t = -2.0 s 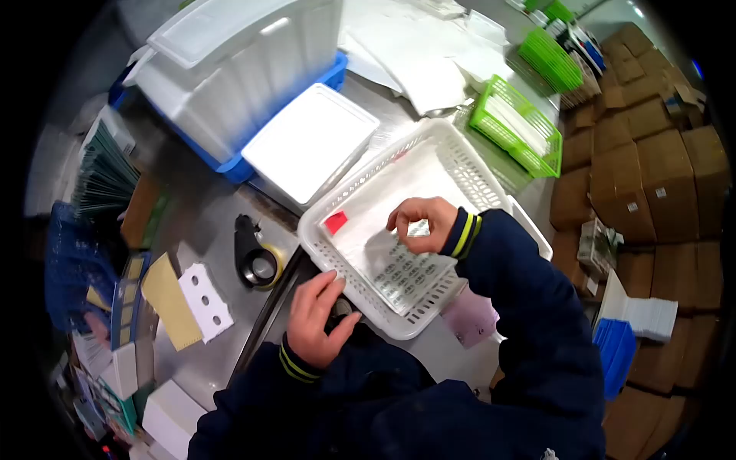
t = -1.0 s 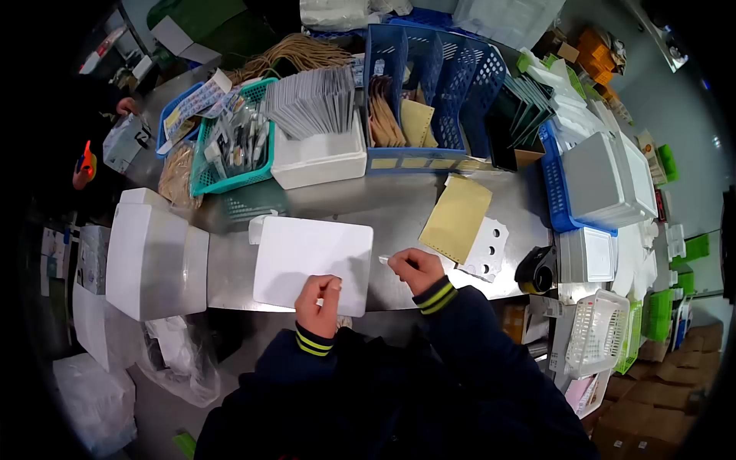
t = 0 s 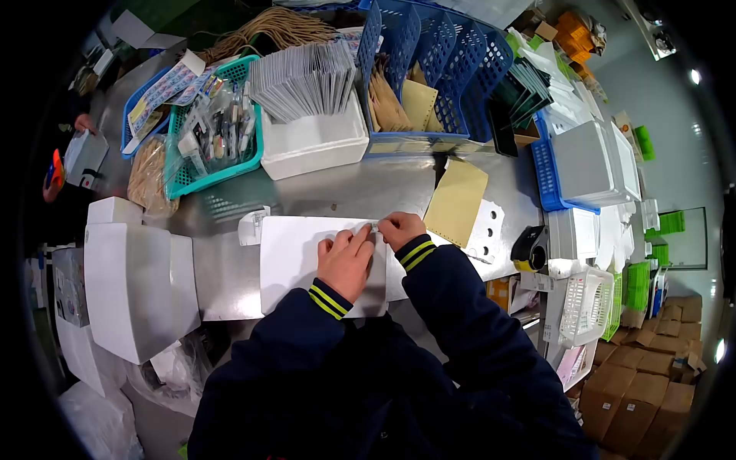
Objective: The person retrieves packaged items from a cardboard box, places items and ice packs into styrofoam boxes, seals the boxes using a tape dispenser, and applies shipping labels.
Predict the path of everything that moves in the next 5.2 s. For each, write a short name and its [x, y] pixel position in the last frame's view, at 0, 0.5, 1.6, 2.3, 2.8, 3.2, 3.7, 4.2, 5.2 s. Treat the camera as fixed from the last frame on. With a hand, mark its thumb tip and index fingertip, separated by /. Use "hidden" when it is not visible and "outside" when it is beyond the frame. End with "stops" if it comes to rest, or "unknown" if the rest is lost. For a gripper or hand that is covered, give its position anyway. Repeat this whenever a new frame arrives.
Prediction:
closed white styrofoam box: [319, 266] [319, 266] [326, 262] [72, 299] [78, 291] [82, 278] stops
pink and yellow order slip with shipping label: [455, 201] [455, 201] [455, 201] [455, 201] [455, 201] [455, 201] [442, 198] [490, 221] [501, 229]
left hand: [364, 259]/[369, 246] [370, 256]/[373, 251] [282, 289]/[274, 274] [107, 402]/[87, 399] [120, 372]/[102, 387] [344, 257]/[333, 224] [434, 168]/[416, 157] [484, 203]/[492, 201] [469, 193]/[470, 184]
right hand: [380, 221]/[383, 228] [425, 222]/[430, 238] [362, 253]/[357, 251] [53, 200]/[62, 205] [213, 278]/[211, 252] [425, 320]/[418, 316] [480, 309]/[478, 302] [500, 239]/[495, 234] [516, 248]/[514, 230]

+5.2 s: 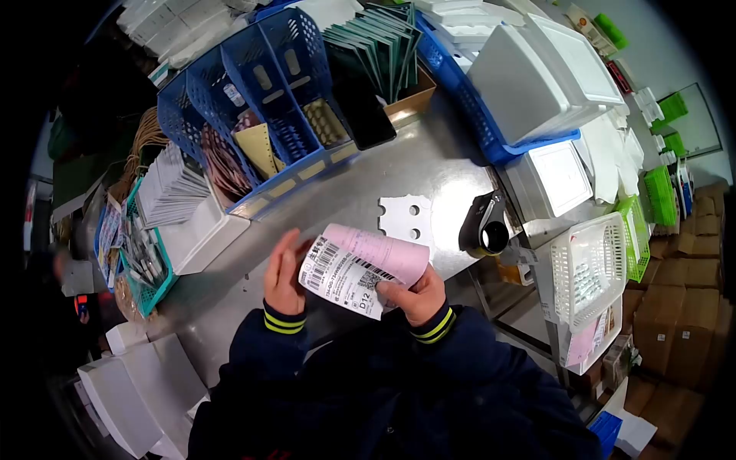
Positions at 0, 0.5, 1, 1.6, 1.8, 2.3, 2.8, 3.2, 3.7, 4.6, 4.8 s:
pink and yellow order slip with shipping label: [362, 268] [383, 249] [372, 250] [420, 258] [406, 248] [267, 171] [246, 196] stops
white styrofoam box with liner: [326, 10] [326, 10] [326, 10] [326, 10] [326, 10] [326, 10] [326, 10] [327, 10] outside [259, 180] [231, 326]
left hand: [290, 254]/[300, 234] [354, 275]/[365, 276] [365, 269]/[368, 268] [401, 254]/[400, 244] [381, 237]/[378, 230] [225, 200]/[199, 186] [330, 254]/[321, 238] [315, 280]/[306, 265] [315, 286]/[306, 270] [232, 363]/[209, 313] [215, 381]/[213, 353]
right hand: [383, 289]/[386, 259] [400, 277]/[406, 250] [416, 289]/[427, 273] [429, 288]/[426, 287] [423, 295]/[422, 296] [421, 211]/[424, 212] outside [369, 28]/[369, 34] [382, 13]/[378, 14] [468, 251]/[445, 223] [344, 341]/[334, 319]

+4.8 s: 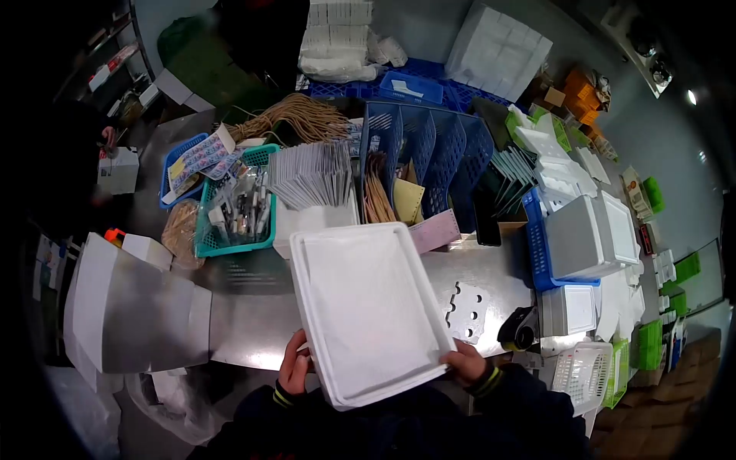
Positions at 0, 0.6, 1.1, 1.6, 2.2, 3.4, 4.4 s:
white styrofoam box with liner: [370, 313] [325, 320] [326, 305] stops
clear plastic accessory packet: hidden hidden hidden [251, 219] [240, 254] [329, 284] [466, 313]
flat silver-grey sachet: hidden hidden hidden hidden [344, 157] [323, 321] [323, 321]
thin tan wooden utensil: hidden hidden hidden hidden hidden [183, 233] [264, 259]
left hand: [301, 354]/[303, 329] [322, 318]/[298, 298] [274, 245]/[254, 226] [234, 242]/[232, 229] [225, 276]/[224, 266] [194, 242]/[191, 233] [264, 292]/[267, 282]
right hand: [445, 358]/[434, 343] [364, 344]/[362, 318] [339, 328]/[330, 311] [353, 176]/[356, 179] [349, 167]/[352, 166] [355, 292]/[356, 290] [480, 333]/[479, 335]

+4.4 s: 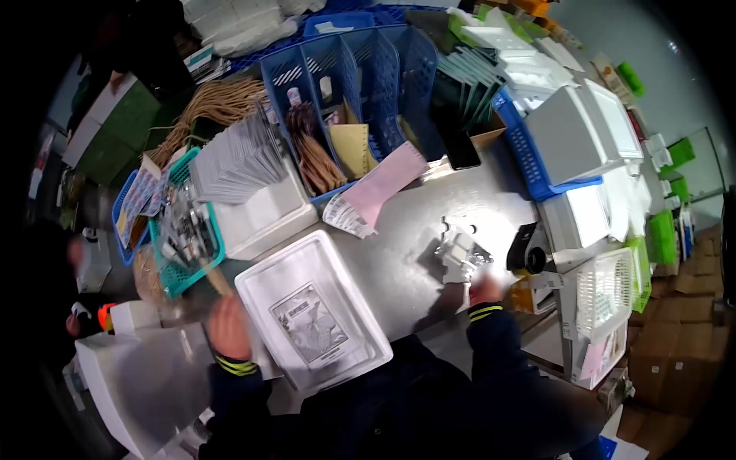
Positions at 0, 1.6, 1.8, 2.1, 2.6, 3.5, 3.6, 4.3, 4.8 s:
perforated white foam tray: hidden [508, 38] [508, 38] [500, 36] [551, 5] [301, 315] [302, 312] [302, 296] [293, 306]

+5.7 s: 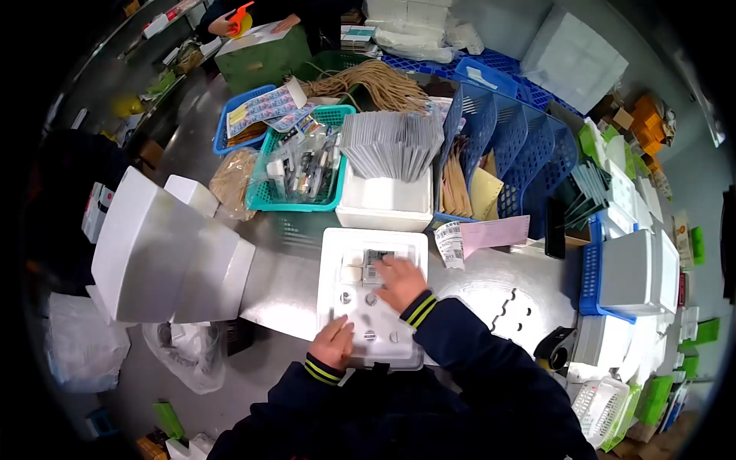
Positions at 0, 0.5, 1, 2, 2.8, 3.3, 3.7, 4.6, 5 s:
clear plastic accessory packet: [368, 267] hidden hidden hidden hidden hidden hidden [393, 305] hidden
white ice pack with green print: hidden hidden outside outside outside hidden hidden [382, 348] [375, 318]
left hand: [351, 335]/[353, 320] [351, 283]/[343, 256] unknown
right hand: [379, 288]/[377, 261] [406, 373]/[405, 361] unknown

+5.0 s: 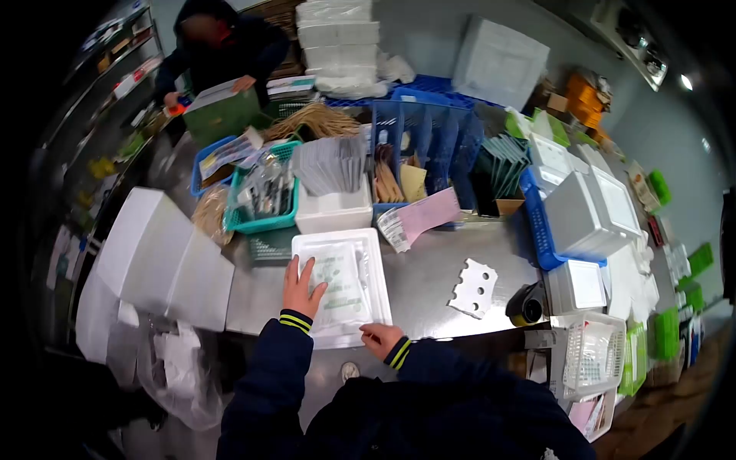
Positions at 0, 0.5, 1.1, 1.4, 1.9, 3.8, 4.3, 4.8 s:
white styrofoam lid: [615, 201] [615, 201] [611, 201] [614, 186] [338, 286] [341, 290] [353, 286] [365, 274]
black tape dispenser: [526, 305] [526, 305] [526, 305] [526, 305] [526, 305] [526, 305] [495, 281] [412, 258]
left hand: [323, 287]/[311, 263] [355, 287]/[349, 261] [350, 296]/[343, 278] [313, 329]/[298, 313] [223, 269]/[217, 257] [373, 226]/[365, 228] [382, 229]/[372, 236] [381, 227]/[379, 227]
right hand: [364, 338]/[362, 328] [382, 344]/[380, 340] [606, 228]/[612, 215] [629, 223]/[634, 209] [401, 241]/[398, 227] [494, 307]/[510, 302] [504, 295]/[504, 288] [434, 254]/[428, 264]

